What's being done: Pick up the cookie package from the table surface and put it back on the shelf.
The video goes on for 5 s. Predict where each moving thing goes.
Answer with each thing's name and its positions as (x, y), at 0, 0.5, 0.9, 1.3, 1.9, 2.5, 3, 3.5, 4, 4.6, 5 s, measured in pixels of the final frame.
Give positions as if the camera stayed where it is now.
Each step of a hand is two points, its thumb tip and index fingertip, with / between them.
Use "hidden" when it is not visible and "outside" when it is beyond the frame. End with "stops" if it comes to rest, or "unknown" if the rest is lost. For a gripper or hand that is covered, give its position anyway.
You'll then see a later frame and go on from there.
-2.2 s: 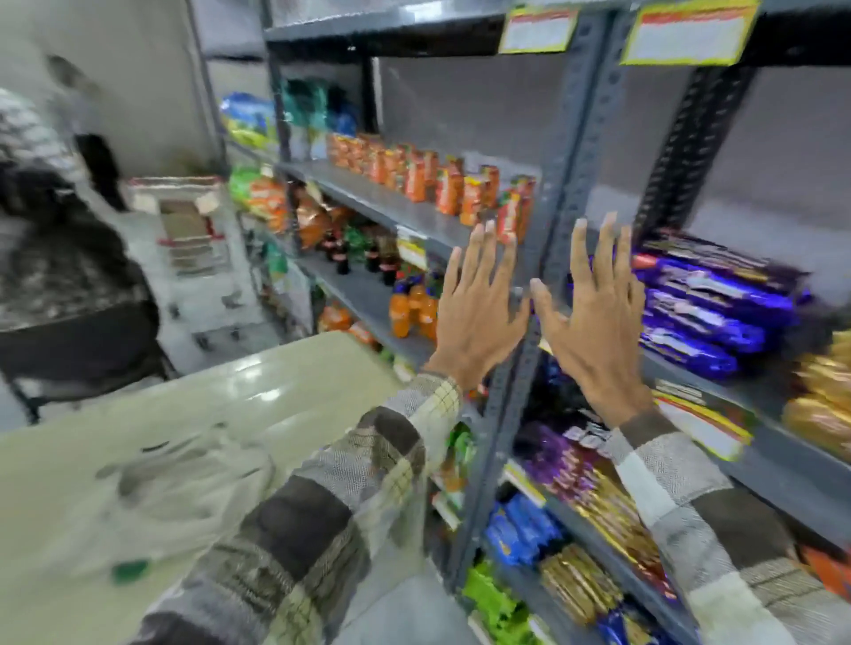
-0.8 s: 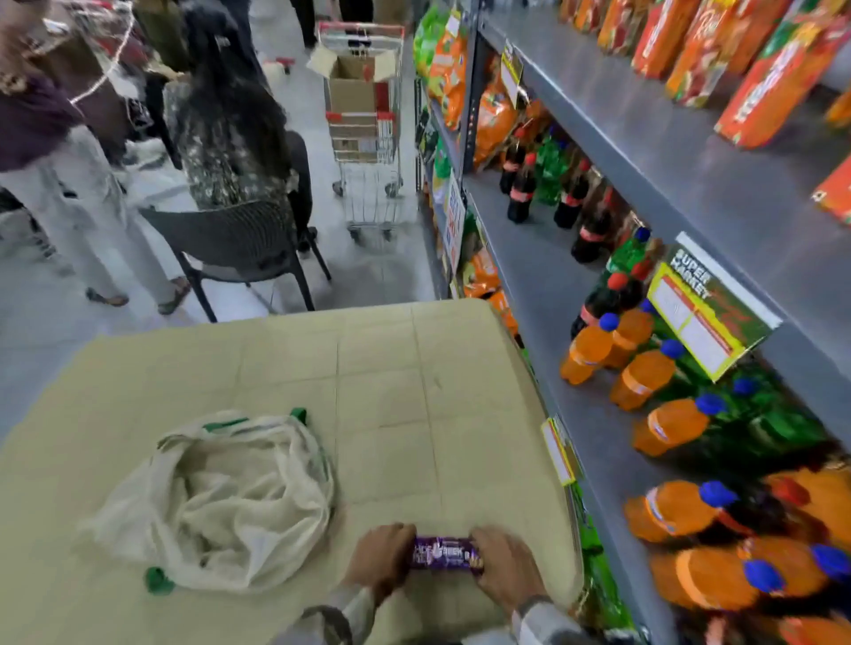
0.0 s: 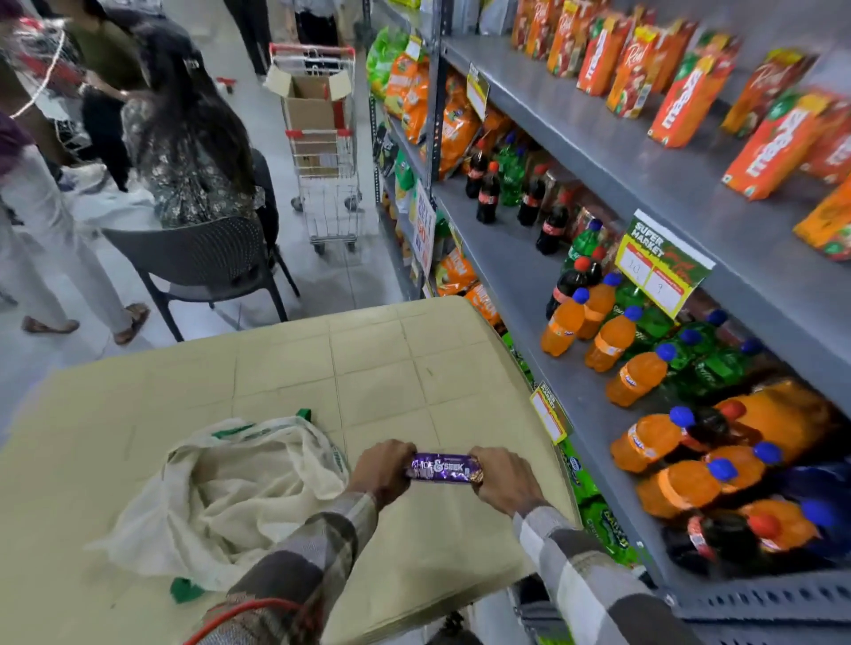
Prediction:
purple Hide & Seek cookie package: (443, 468) (527, 377) outside hidden hidden hidden hidden hidden hidden hidden hidden
left hand: (402, 473)/(410, 460) (478, 349)/(492, 336) (847, 528)/outside unknown
right hand: (482, 476)/(474, 465) (580, 405)/(594, 392) outside unknown

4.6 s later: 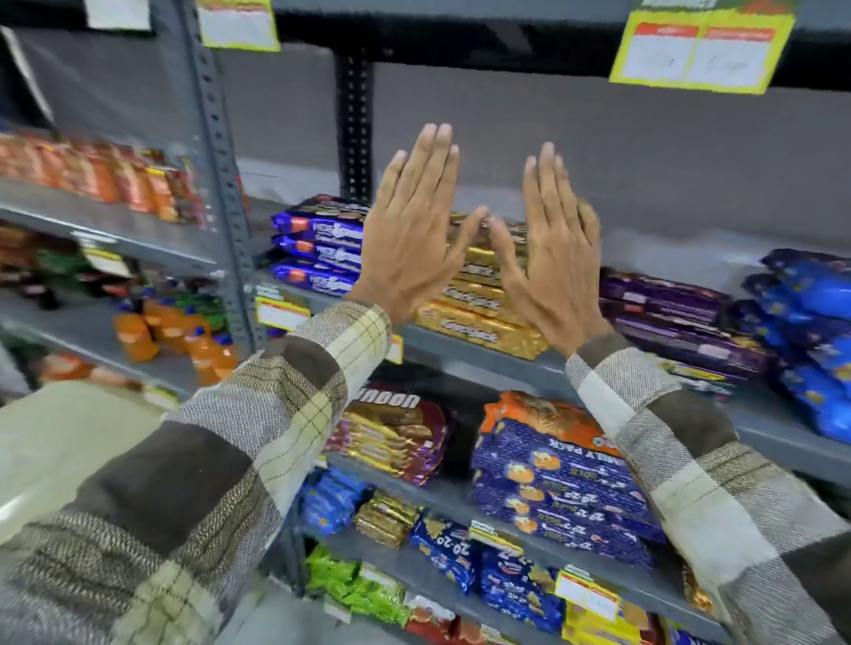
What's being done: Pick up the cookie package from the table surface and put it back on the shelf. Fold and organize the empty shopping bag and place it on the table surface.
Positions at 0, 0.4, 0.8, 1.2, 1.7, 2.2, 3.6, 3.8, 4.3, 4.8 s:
left hand: (478, 207)/(445, 145) (104, 280)/(51, 229) outside outside outside outside outside outside outside outside
right hand: (499, 216)/(542, 156) (142, 274)/(173, 216) outside outside outside outside outside outside outside outside

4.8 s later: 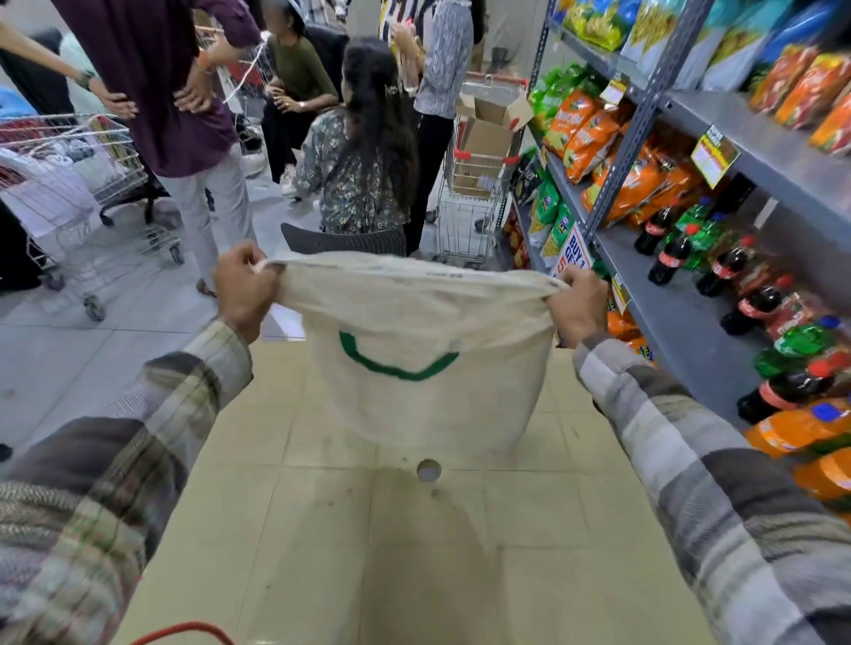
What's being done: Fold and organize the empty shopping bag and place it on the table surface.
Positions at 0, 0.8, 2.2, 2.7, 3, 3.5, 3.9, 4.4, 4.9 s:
cream cloth shopping bag with green handles: (423, 356) (414, 484) (423, 478) (428, 437) (430, 436) (423, 434) (373, 424) (366, 434) (378, 425)
left hand: (279, 268)/(266, 270) (274, 562)/(278, 548) (292, 534)/(301, 529) (329, 386)/(335, 386) (338, 388)/(331, 371) (413, 464)/(417, 437) (395, 478)/(395, 461) (367, 472)/(364, 464) (343, 458)/(358, 437)
right hand: (553, 295)/(551, 295) (538, 555)/(536, 544) (548, 540)/(540, 538) (529, 400)/(526, 399) (525, 402)/(519, 405) (493, 428)/(501, 423) (365, 416)/(374, 395) (408, 429)/(373, 409) (411, 461)/(409, 433)

